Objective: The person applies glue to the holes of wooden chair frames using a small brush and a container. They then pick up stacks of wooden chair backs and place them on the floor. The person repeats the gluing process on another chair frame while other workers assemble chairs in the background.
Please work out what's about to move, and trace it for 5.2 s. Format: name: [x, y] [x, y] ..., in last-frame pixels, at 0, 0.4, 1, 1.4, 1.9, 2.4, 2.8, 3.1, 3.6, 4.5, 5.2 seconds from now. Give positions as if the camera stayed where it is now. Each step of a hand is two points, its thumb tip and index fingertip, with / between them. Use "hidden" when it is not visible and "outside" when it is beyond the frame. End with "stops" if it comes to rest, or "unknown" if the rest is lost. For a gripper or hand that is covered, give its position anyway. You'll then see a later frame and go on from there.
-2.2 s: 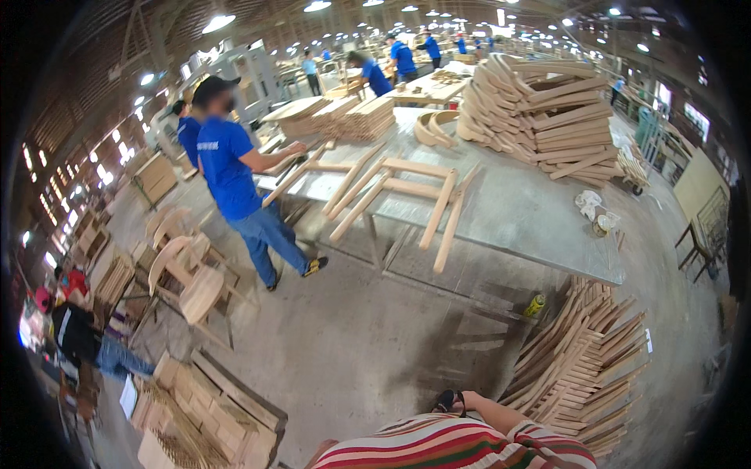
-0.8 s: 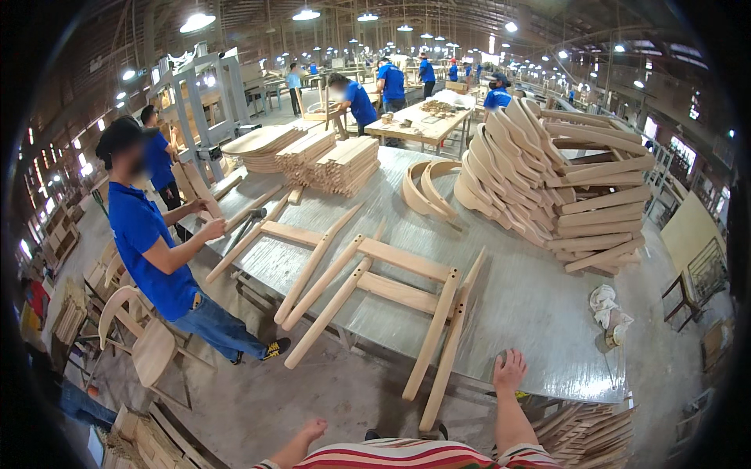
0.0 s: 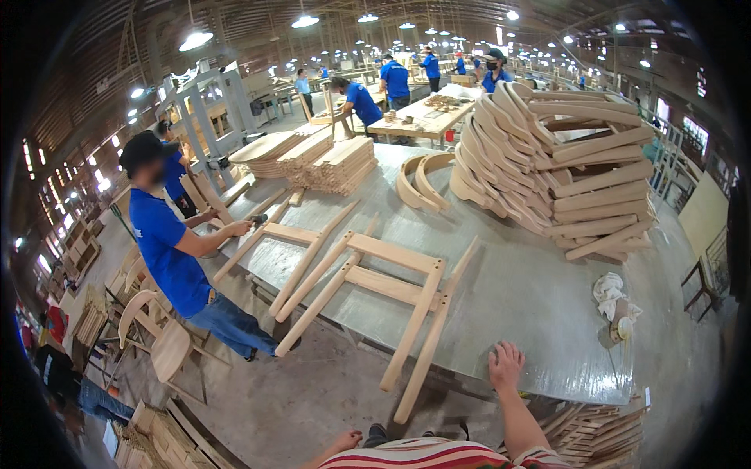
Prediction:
left hand: [367, 433]/[367, 432] [371, 444]/[368, 443] stops

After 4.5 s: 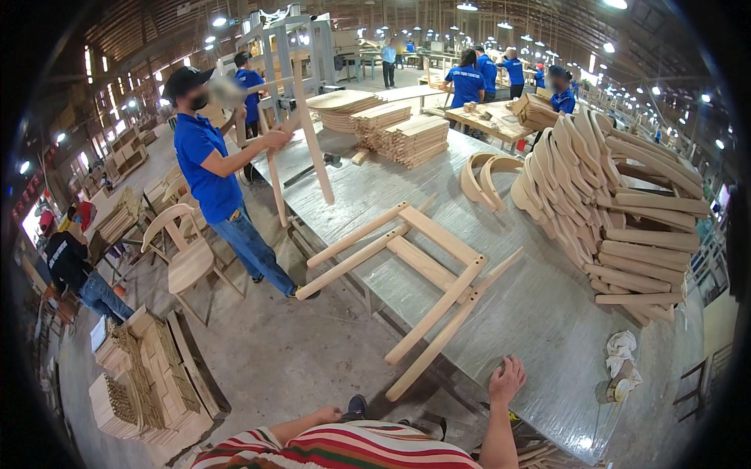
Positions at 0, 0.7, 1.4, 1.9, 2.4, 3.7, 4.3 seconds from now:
left hand: [348, 416]/[345, 414] [349, 416]/[348, 413] [348, 417]/[348, 413] [351, 416]/[349, 413] [351, 418]/[349, 415] [330, 414]/[331, 410] [241, 390]/[244, 390]
right hand: [500, 369]/[507, 359] [501, 369]/[508, 358] [501, 369]/[507, 359] [503, 369]/[510, 359] [502, 370]/[509, 359] [489, 355]/[493, 346] [309, 288]/[308, 287]

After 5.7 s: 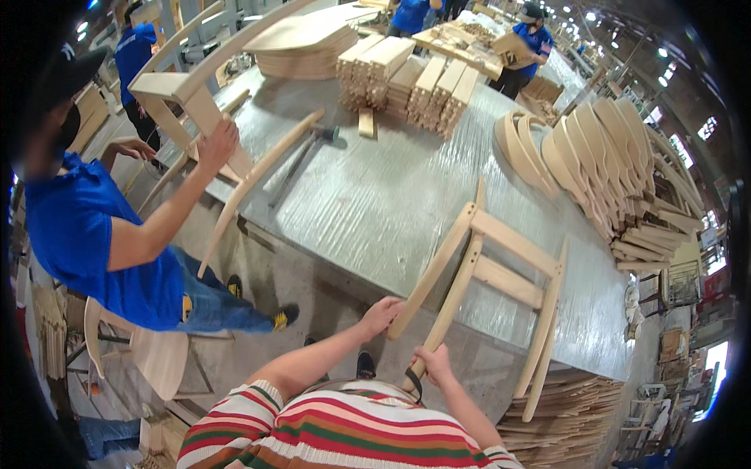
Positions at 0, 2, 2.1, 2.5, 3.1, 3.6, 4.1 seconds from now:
U-shaped wooden chair leg frame: [514, 243] [414, 176] stops
H-shaped wooden chair leg frame: [509, 281] [408, 214] [409, 214] stops
left hand: [403, 304]/[403, 304] [320, 285]/[318, 288] [319, 283]/[316, 286] [308, 283]/[298, 282] [308, 426]/[315, 418] [378, 375]/[377, 369] [447, 383]/[443, 377]
right hand: [417, 350]/[418, 353] [339, 375]/[340, 375] [343, 377]/[345, 378] [404, 440]/[405, 444] [402, 451]/[402, 453] [449, 437]/[446, 439] [486, 410]/[482, 412]

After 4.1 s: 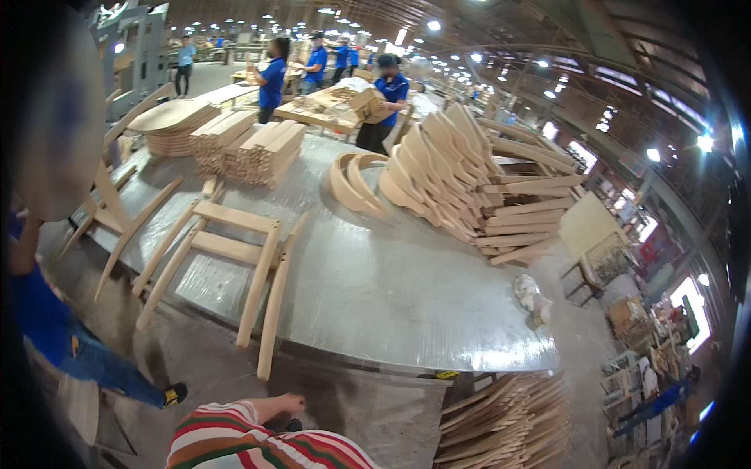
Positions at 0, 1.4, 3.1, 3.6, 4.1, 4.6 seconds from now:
H-shaped wooden chair leg frame: hidden hidden outside [550, 466] [571, 355] [436, 304]
left hand: [308, 410]/[306, 407] [412, 391]/[409, 391] [506, 419]/[501, 414] [533, 454]/[542, 442] [463, 376]/[456, 358] [371, 365]/[365, 362]
right hand: [368, 436]/[368, 440] [441, 426]/[438, 427] unknown

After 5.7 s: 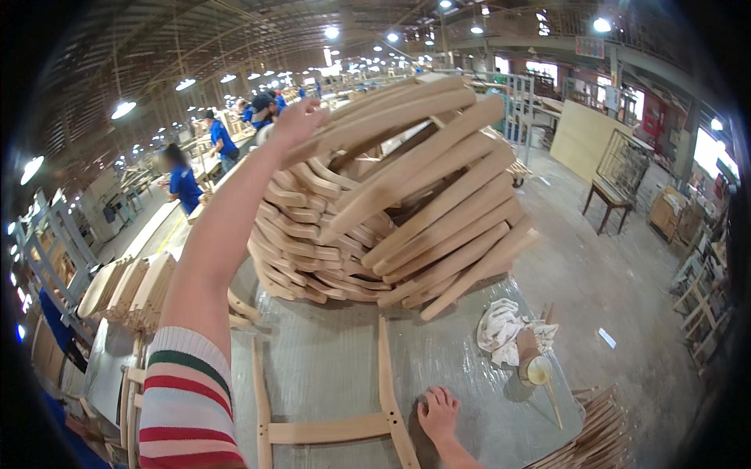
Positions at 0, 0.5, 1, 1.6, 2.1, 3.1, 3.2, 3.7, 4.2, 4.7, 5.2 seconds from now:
U-shaped wooden chair leg frame: [352, 103] [375, 94] [366, 39] hidden [67, 314] [296, 383] [294, 380] [309, 378] [305, 385] stops
small glue container with brown flap: [536, 369] [536, 369] [536, 369] [536, 369] [536, 369] [536, 369] [536, 369] [536, 369] [536, 369] [543, 369] [415, 458]
thin wooden glue brush: [553, 402] [553, 402] [553, 402] [553, 402] [553, 402] [553, 402] [553, 402] [553, 402] [557, 396] [566, 436] [508, 461]
left hand: [325, 116]/[317, 105] [366, 111]/[358, 116] [326, 74]/[314, 90] [51, 148]/[70, 121] [169, 434]/[132, 398] [245, 457]/[226, 440] [244, 455]/[227, 440] [272, 438]/[259, 422] [507, 365]/[504, 370] [524, 355]/[522, 364] [398, 426]/[425, 424]
right hand: [422, 405]/[426, 395] [422, 410]/[427, 399] [422, 408]/[426, 398] [422, 398]/[428, 386] outside/[235, 451] outside outside [496, 454]/[501, 444] [561, 399]/[555, 394] [572, 440]/[569, 440] [524, 448]/[519, 445]

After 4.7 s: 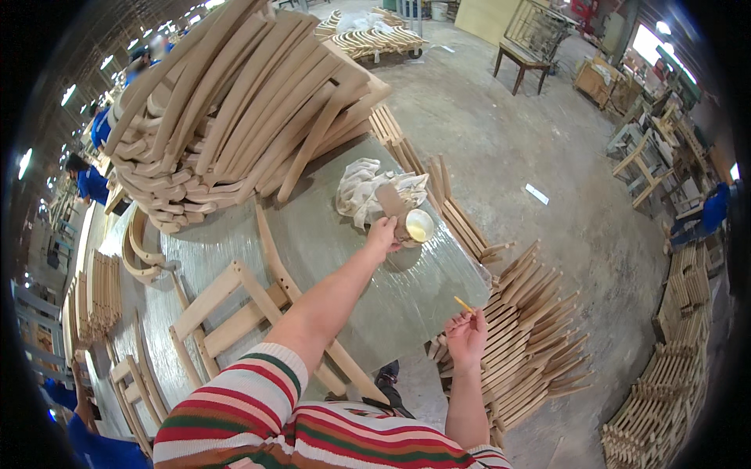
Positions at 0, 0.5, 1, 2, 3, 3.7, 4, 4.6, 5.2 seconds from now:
small glue container with brown flap: [415, 226] [255, 341] [162, 411] [160, 384] [212, 383] stops
thin wooden glue brush: [465, 306] [314, 340] [165, 396] [164, 356] [158, 316] [157, 312] [156, 311] [154, 308] [156, 322]
left hand: [396, 215]/[400, 225] [250, 312]/[275, 305] [159, 392]/[165, 379] [159, 382]/[164, 371] [211, 380]/[218, 368] stops
right hand: [482, 310]/[476, 310] [345, 324]/[342, 320] [175, 391]/[178, 390] [171, 348]/[172, 348] [161, 318]/[166, 315] [161, 316]/[165, 312] [163, 319]/[166, 314] [162, 315]/[165, 310] [163, 327]/[166, 321]

